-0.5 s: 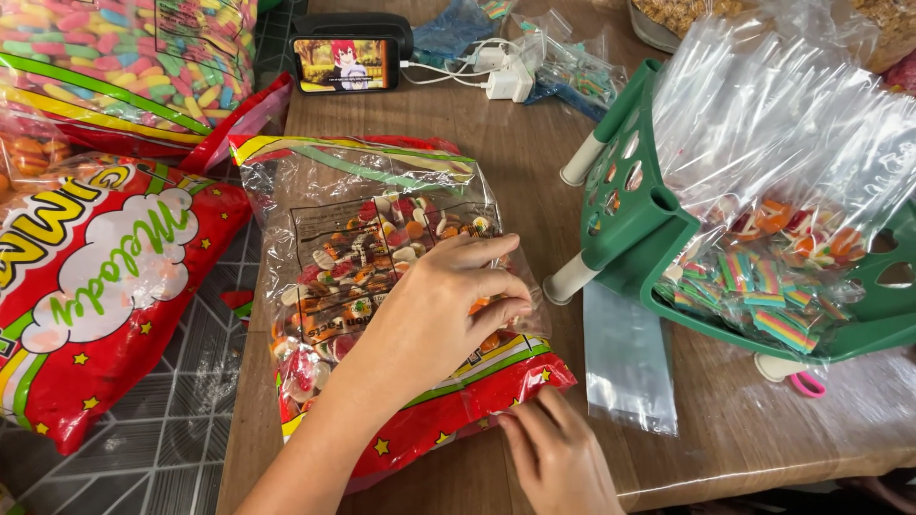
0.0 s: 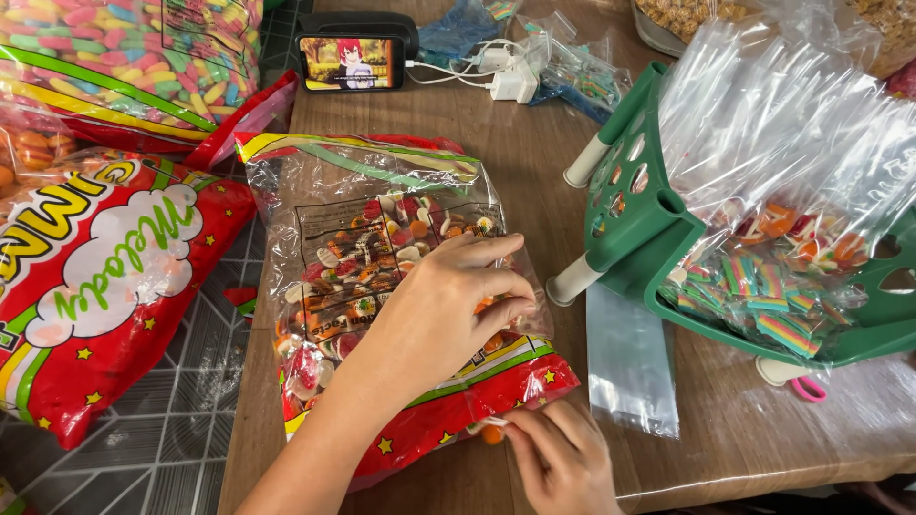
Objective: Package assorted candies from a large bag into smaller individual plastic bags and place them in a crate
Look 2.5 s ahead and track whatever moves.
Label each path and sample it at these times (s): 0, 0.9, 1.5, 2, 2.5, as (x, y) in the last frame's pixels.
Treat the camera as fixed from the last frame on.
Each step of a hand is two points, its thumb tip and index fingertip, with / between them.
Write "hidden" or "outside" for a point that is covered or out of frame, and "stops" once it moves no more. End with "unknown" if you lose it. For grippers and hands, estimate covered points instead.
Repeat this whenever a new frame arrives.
small white tongs: (494, 422) (576, 405) (514, 431) (554, 420) (509, 425)
right hand: (513, 425)/(509, 416) (590, 410)/(579, 381) (532, 433)/(526, 427) (564, 429)/(552, 396) (530, 424)/(511, 416)

